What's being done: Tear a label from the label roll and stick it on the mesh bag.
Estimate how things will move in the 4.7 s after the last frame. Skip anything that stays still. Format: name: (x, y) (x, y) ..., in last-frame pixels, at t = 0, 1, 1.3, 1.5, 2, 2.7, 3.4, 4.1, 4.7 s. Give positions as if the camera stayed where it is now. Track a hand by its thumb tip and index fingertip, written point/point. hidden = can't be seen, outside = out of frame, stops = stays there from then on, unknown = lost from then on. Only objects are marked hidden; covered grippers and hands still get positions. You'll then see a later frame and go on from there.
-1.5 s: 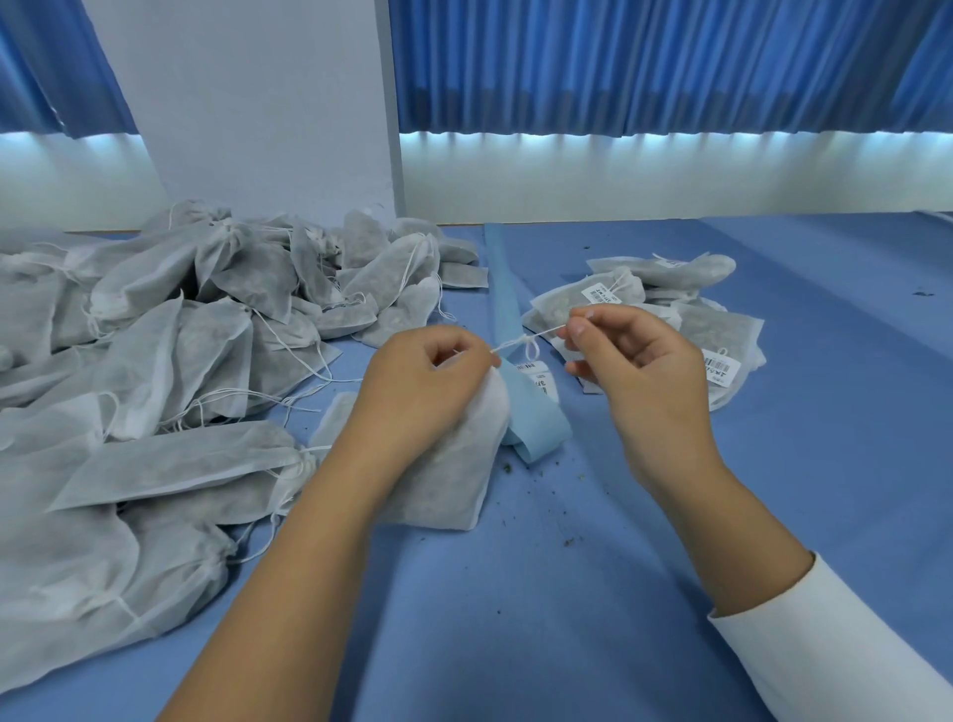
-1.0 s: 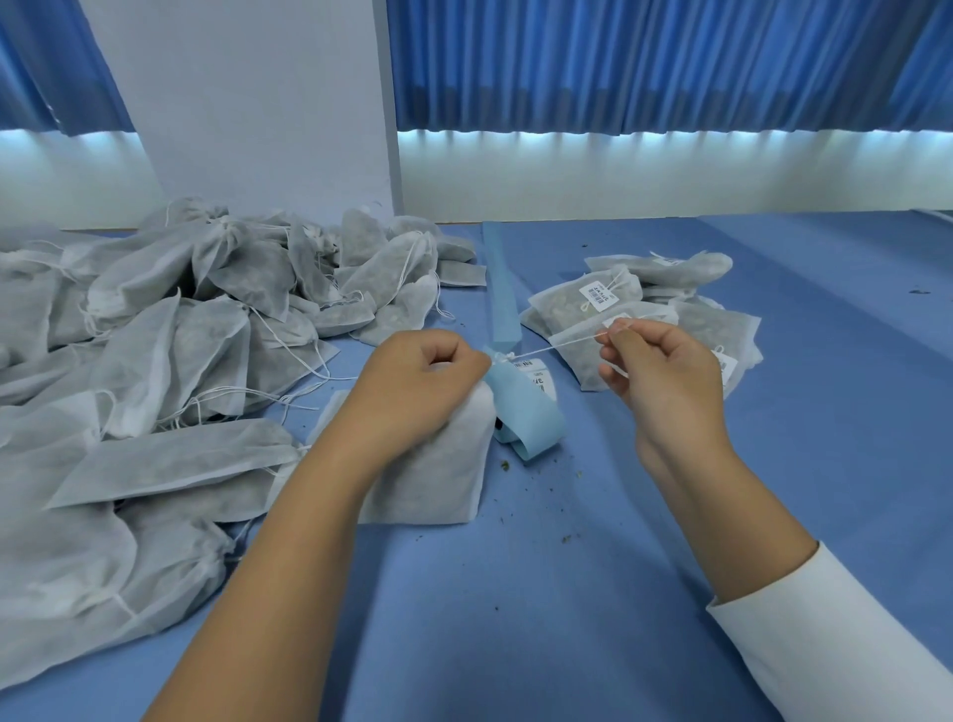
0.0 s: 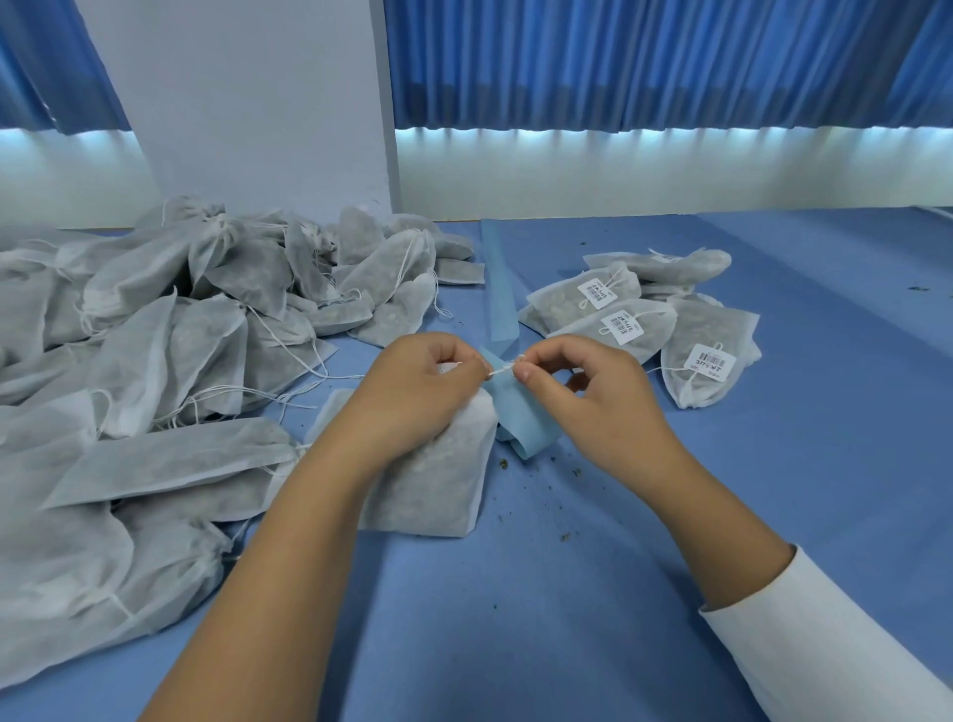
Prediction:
white mesh drawstring bag: (435, 467) (439, 469) (443, 470) (444, 470) (448, 470) (453, 469) (461, 472) stops
left hand: (475, 361)/(488, 376) (481, 363)/(492, 379) (504, 368)/(509, 374) (504, 367)/(513, 377) (496, 363)/(503, 372) (513, 375)/(518, 384) (523, 368)/(526, 354) (526, 369)/(524, 364) (505, 356)/(510, 354)
right hand: (518, 366)/(515, 371) (509, 384)/(501, 375) (511, 374)/(501, 368) (510, 374)/(508, 362) (528, 369)/(525, 361) (527, 377)/(530, 379) (535, 372)/(534, 379) (536, 367)/(536, 380) (545, 364)/(547, 379)

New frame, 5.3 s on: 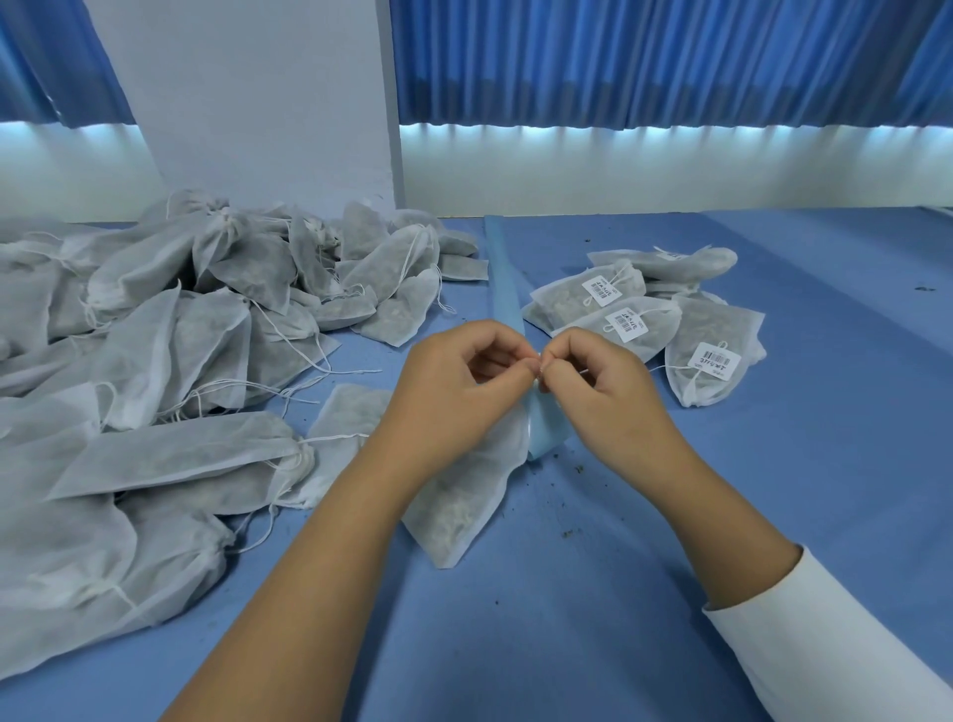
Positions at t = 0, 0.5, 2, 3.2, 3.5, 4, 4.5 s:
white mesh drawstring bag: (466, 476) (464, 476) (462, 479) (460, 475) (467, 479) (444, 475) (439, 478)
left hand: (526, 366)/(537, 367) (531, 369)/(539, 364) (517, 357)/(517, 362) (468, 289)/(462, 296) (556, 397)/(537, 361) (515, 366)/(519, 366) (510, 366)/(512, 359)
right hand: (541, 364)/(544, 383) (549, 361)/(543, 374) (534, 349)/(545, 340) (558, 332)/(558, 327) (575, 323)/(573, 313) (606, 328)/(600, 297) (517, 371)/(514, 370)

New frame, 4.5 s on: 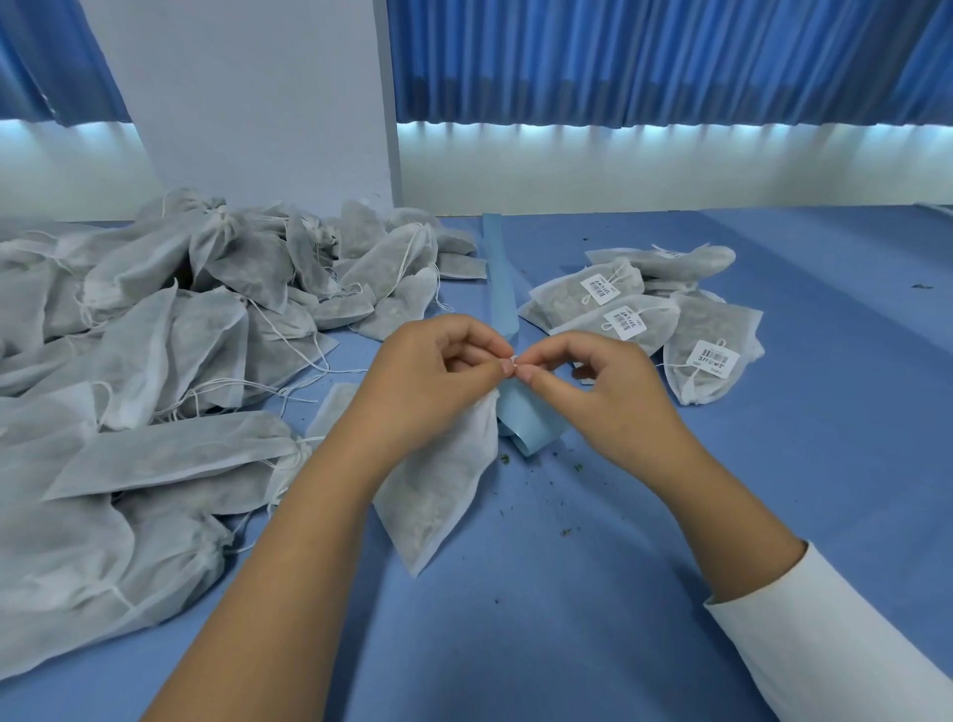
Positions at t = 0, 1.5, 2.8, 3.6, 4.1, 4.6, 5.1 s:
white mesh drawstring bag: (438, 476) (440, 485) (485, 459) (527, 463) (499, 452) (516, 456) (518, 450)
left hand: (508, 364)/(511, 358) (515, 362)/(518, 373) (514, 344)/(531, 361) (533, 332)/(551, 323) (511, 359)/(521, 350) (527, 355)/(539, 371) (528, 359)/(543, 371)
right hand: (516, 370)/(513, 368) (527, 371)/(528, 377) (537, 362)/(519, 358) (529, 374)/(500, 378) (532, 356)/(518, 357) (533, 344)/(518, 351) (533, 342)/(527, 340)

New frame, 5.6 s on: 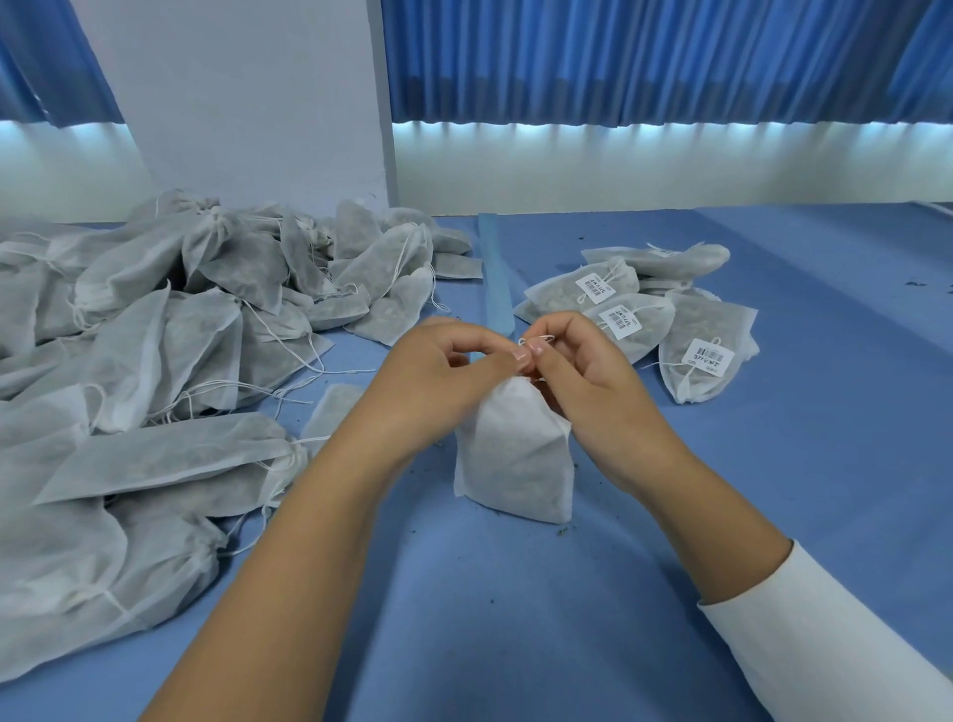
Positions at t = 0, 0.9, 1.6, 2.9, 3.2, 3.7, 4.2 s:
left hand: (532, 348)/(541, 363) (506, 353)/(518, 362) (500, 366)/(514, 380) (508, 351)/(522, 357) (507, 349)/(528, 356) (494, 356)/(532, 351) (520, 363)/(529, 344)
right hand: (528, 342)/(518, 345) (513, 366)/(512, 350) (512, 370)/(513, 371) (526, 355)/(522, 350) (524, 358)/(520, 350) (531, 346)/(522, 352) (530, 346)/(524, 349)

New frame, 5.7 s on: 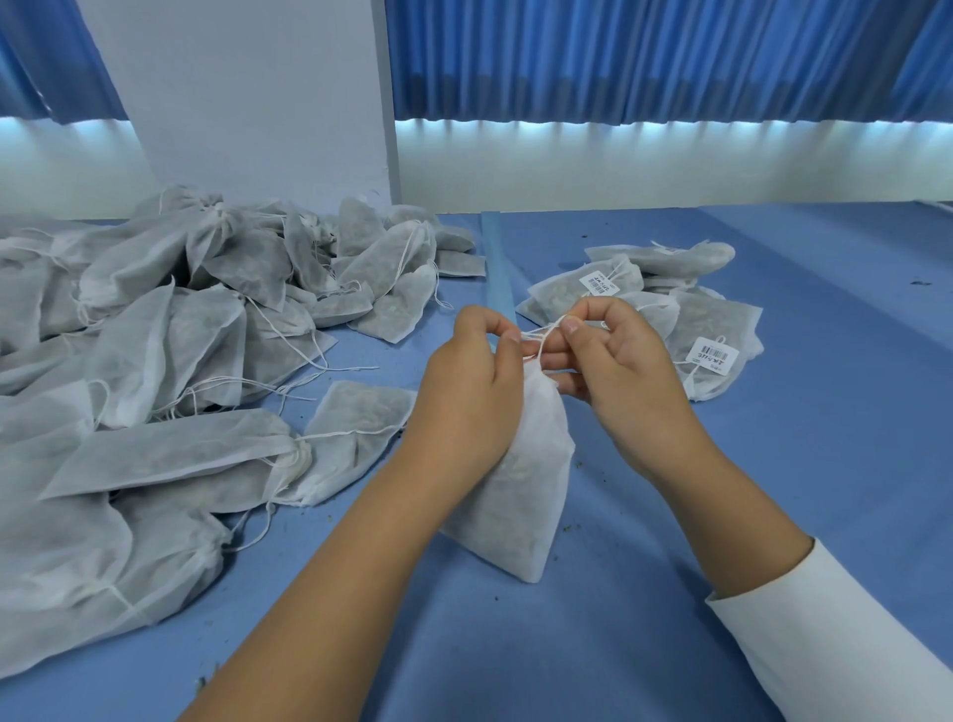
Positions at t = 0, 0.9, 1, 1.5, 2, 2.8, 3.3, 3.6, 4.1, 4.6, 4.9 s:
white mesh drawstring bag: (521, 476) (523, 485) (525, 488) (521, 482) (503, 426) (482, 401) (466, 440) (448, 451) (441, 473) (453, 455) (458, 455)
left hand: (504, 328)/(512, 333) (538, 355)/(534, 368) (545, 360)/(542, 369) (530, 346)/(532, 358) (458, 323)/(484, 332) (428, 313)/(455, 312) (453, 299)/(484, 321) (496, 299)/(515, 349) (520, 358)/(537, 378) (496, 330)/(511, 353) (497, 329)/(513, 350)
right hand: (566, 319)/(558, 321) (583, 309)/(574, 316) (584, 311)/(576, 318) (583, 305)/(575, 311) (533, 340)/(533, 338) (501, 386)/(504, 385) (533, 350)/(537, 355) (579, 324)/(575, 332) (569, 353)/(536, 315) (541, 337)/(524, 342) (520, 359)/(503, 349)

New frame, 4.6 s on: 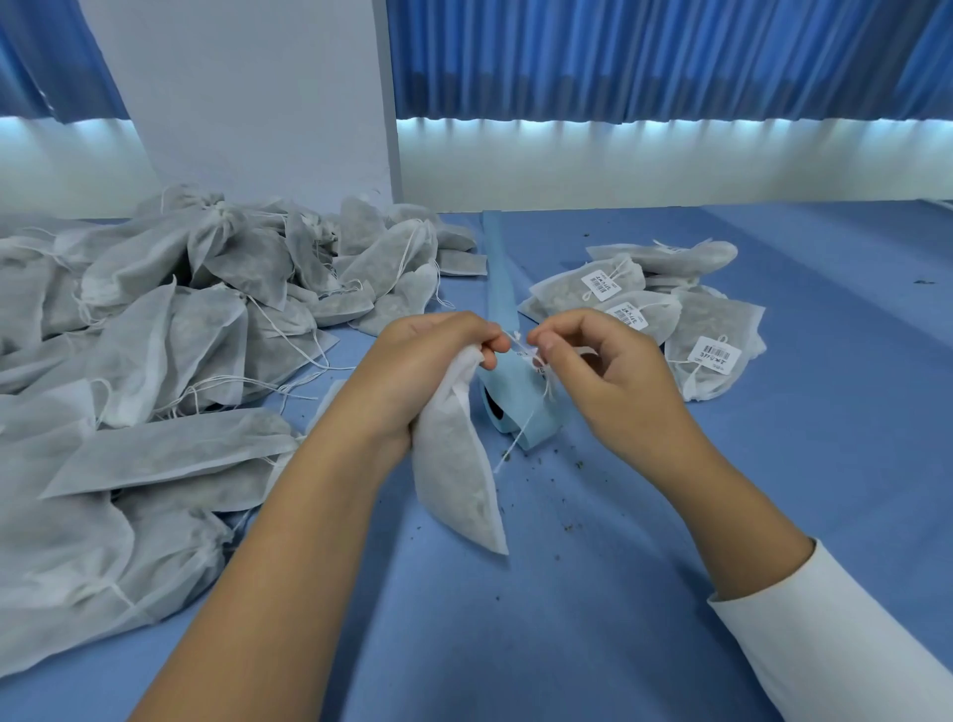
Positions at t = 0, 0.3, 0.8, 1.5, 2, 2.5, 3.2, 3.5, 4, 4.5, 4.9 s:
white mesh drawstring bag: (454, 454) (459, 454) (453, 437) (484, 454) (472, 454) (455, 459) (461, 457) (471, 460) (479, 460) (494, 454) (490, 459)
left hand: (498, 329)/(513, 352) (498, 328)/(514, 349) (505, 325)/(516, 325) (517, 337)/(530, 353) (518, 348)/(532, 358) (511, 351)/(502, 367) (519, 346)/(511, 365) (522, 348)/(518, 373) (516, 341)/(515, 363) (517, 373)/(533, 377) (519, 364)/(536, 377)
right hand: (542, 337)/(526, 341) (521, 358)/(504, 348) (528, 353)/(517, 360) (555, 334)/(575, 319) (530, 361)/(549, 355) (531, 370)/(503, 351) (518, 371)/(511, 371) (513, 372)/(533, 349) (522, 357)/(514, 346) (534, 341)/(531, 343) (538, 337)/(538, 333)

